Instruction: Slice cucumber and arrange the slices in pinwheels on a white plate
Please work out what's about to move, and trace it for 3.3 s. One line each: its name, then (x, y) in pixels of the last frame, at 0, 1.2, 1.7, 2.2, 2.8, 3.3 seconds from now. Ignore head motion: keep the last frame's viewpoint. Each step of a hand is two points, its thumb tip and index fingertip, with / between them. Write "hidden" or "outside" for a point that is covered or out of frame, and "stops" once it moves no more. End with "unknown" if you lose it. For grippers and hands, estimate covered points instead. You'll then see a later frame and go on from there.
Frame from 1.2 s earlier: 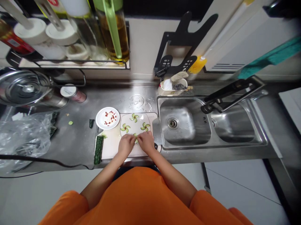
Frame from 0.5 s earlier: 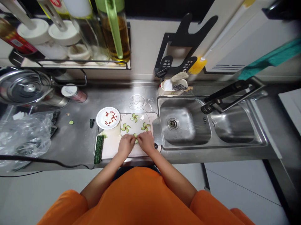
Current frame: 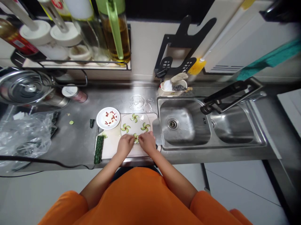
left hand: (133, 138)/(135, 139) (124, 139)/(124, 136) (127, 138)/(126, 136) (126, 139)/(125, 137) (125, 141)/(122, 139) (119, 144)/(120, 139)
right hand: (139, 138)/(139, 138) (150, 139)/(150, 133) (150, 139)/(149, 133) (150, 139)/(149, 133) (144, 137)/(145, 132) (144, 137)/(146, 132)

